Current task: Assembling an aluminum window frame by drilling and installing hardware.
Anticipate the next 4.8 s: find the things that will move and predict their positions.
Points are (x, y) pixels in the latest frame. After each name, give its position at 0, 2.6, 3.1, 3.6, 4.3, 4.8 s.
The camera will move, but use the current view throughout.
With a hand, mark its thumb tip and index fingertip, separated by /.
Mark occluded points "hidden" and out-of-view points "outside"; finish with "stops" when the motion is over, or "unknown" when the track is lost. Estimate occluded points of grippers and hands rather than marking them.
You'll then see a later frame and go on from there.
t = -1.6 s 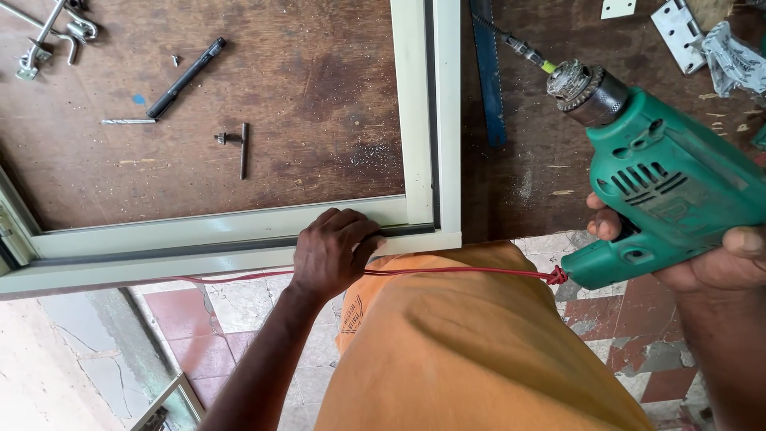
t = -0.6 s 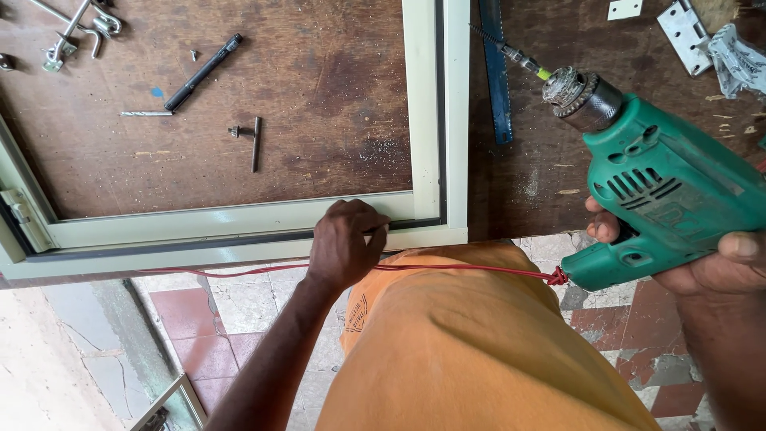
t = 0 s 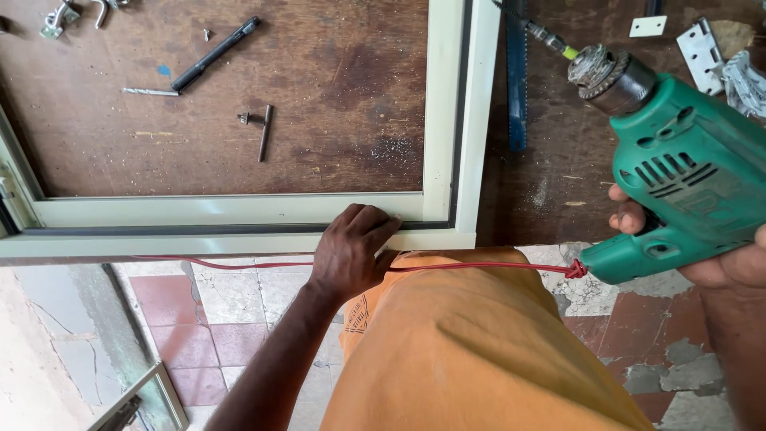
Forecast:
green electric drill with red cord: (687, 170) (530, 118) hidden hidden (531, 97) (541, 94)
black screw: (504, 8) hidden hidden hidden (420, 205) (426, 203)
left hand: (395, 251)/(396, 222) (382, 248)/(384, 227) (417, 261)/(418, 232) (379, 246)/(386, 225) (393, 234)/(395, 210) (398, 235)/(397, 208)
right hand: (754, 237)/(654, 161) (615, 131)/(533, 101) unknown

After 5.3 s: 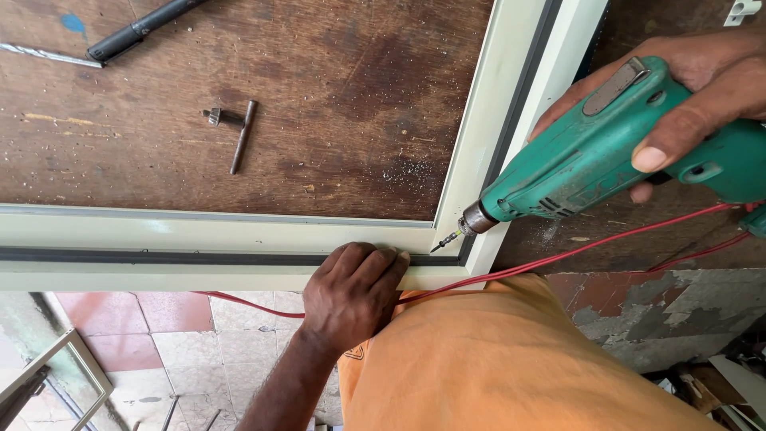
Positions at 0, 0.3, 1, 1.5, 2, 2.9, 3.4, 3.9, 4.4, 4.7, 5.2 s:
green electric drill with red cord: (598, 146) (593, 147) (571, 131) (554, 132) (557, 128) (568, 130) (561, 131) (563, 144) (564, 138) stops
black screw: (436, 248) (441, 251) (441, 250) (438, 252) (442, 252) (444, 253) (445, 253) (451, 256) stops
left hand: (401, 283)/(403, 254) (401, 283)/(405, 254) (408, 286)/(404, 252) (403, 276)/(405, 253) (399, 280)/(404, 252) (402, 285)/(409, 257) (406, 277)/(393, 253) (397, 262)/(397, 262) (396, 261)/(398, 259) (397, 261)/(398, 260) (404, 276)/(398, 260)
right hand: (639, 176)/(547, 139) (630, 175)/(543, 144) (592, 150)/(530, 136) (572, 151)/(517, 134) (580, 142)/(524, 130) (582, 144)/(524, 132) (583, 145)/(525, 136) (583, 160)/(530, 145) (587, 152)/(533, 142) stops

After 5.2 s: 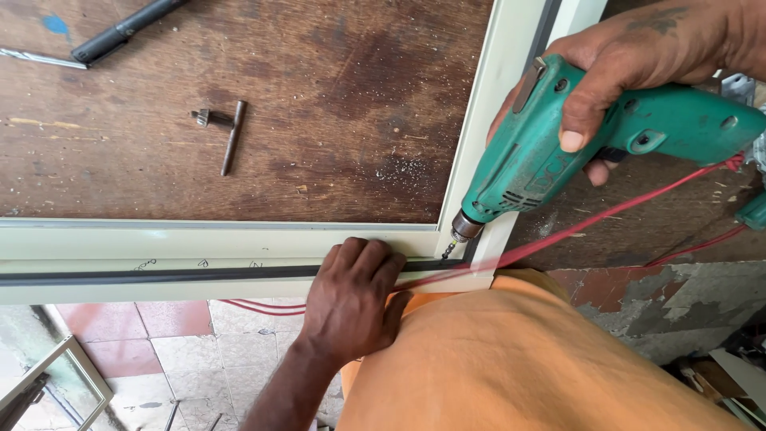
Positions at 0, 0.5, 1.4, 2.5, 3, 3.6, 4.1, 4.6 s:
green electric drill with red cord: (548, 134) (533, 130) (529, 137) (529, 138) (526, 144) (713, 191) (666, 212) (666, 212)
long black sealing strip: (201, 274) (201, 274) (201, 274) (201, 274) (201, 274) (201, 274) (207, 298) (184, 298)
black screw: (444, 256) (436, 255) (432, 256) (433, 259) (434, 258) (452, 284) stops
left hand: (394, 277)/(388, 261) (392, 275)/(393, 253) (394, 271)/(394, 252) (395, 280)/(397, 256) (396, 284)/(397, 261) (377, 288)/(371, 277) (256, 301)/(237, 290) (231, 303)/(215, 297)
right hand: (570, 147)/(520, 138) (561, 146)/(517, 135) (559, 156)/(501, 144) (557, 155)/(505, 144) (556, 164)/(502, 148) (725, 224)/(634, 174) (631, 251)/(657, 229) (471, 285)/(471, 277)

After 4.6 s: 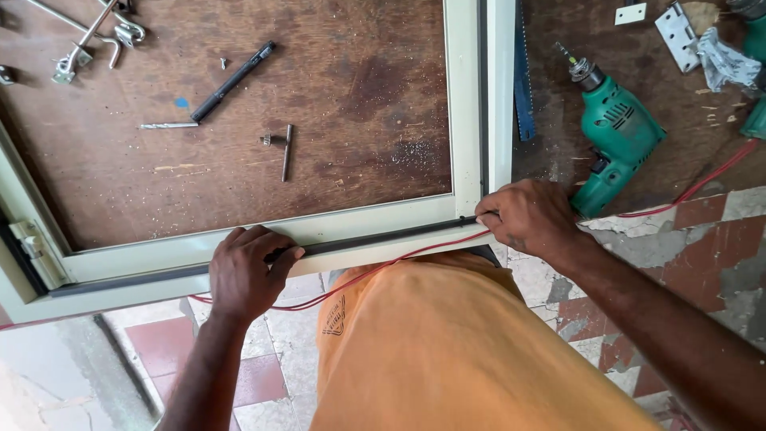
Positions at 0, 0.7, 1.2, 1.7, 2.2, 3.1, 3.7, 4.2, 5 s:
long black sealing strip: (266, 254) (259, 253) (259, 251) (258, 234) (259, 243) (267, 245) (253, 242) (244, 249) (247, 247)
left hand: (299, 251)/(287, 249) (407, 224)/(396, 227) (404, 225)/(394, 227) (437, 245)/(435, 214) (441, 246)/(441, 214) (443, 247)/(442, 214) (448, 241)/(440, 217) (445, 243)/(440, 219) (450, 247)/(438, 216)
right hand: (482, 221)/(482, 216) (464, 214)/(480, 214) (467, 215)/(481, 215) (483, 238)/(476, 204) (485, 233)/(474, 205) (479, 235)/(477, 209) (461, 213)/(477, 217) (458, 214)/(478, 214) (554, 195)/(576, 157)

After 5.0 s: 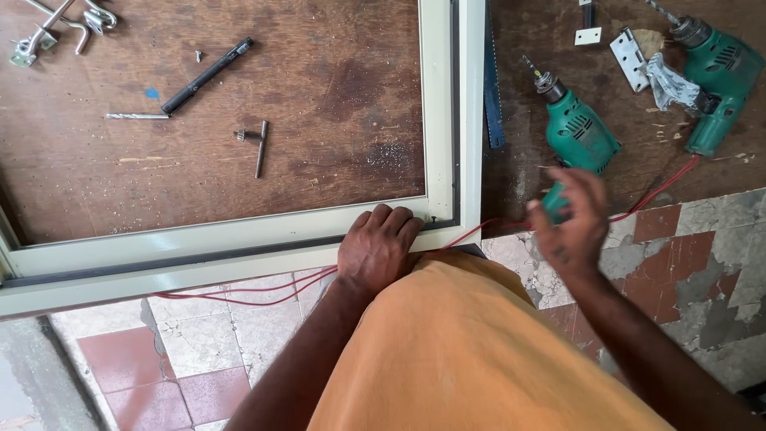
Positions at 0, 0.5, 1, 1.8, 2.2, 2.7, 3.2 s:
green electric drill with red cord: (580, 136) (612, 188) (631, 219) (503, 111) (487, 112) (472, 93) (466, 93)
long black sealing strip: (227, 253) (194, 254) stops
left hand: (428, 256)/(417, 225) (414, 255)/(408, 227) (411, 264)/(400, 235) (397, 251)/(391, 236) (397, 248)/(391, 236) (396, 243)/(391, 236) (394, 241)/(388, 238)

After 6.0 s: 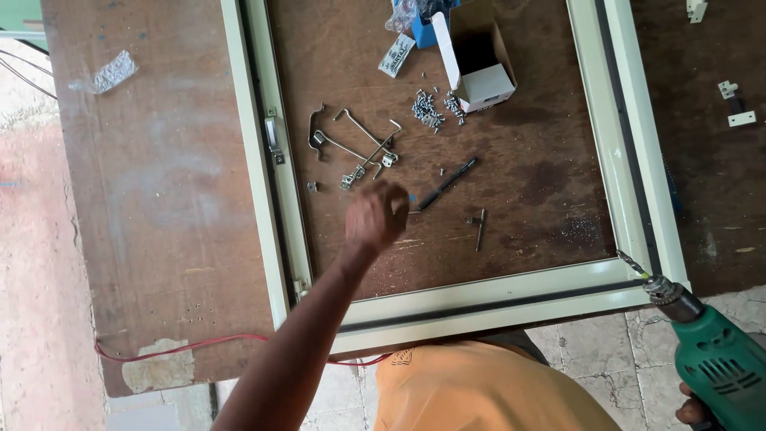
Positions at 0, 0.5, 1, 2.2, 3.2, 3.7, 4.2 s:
green electric drill with red cord: hidden hidden (765, 396) (672, 386) outside outside outside
black screw: hidden hidden hidden (506, 273) (623, 142) (631, 153) (590, 165)
left hand: (402, 204)/(401, 204) (387, 123)/(382, 122) (402, 135)/(396, 126) (503, 270)/(513, 275) (566, 325)/(566, 298) (584, 311)/(589, 286) (575, 316)/(576, 292)

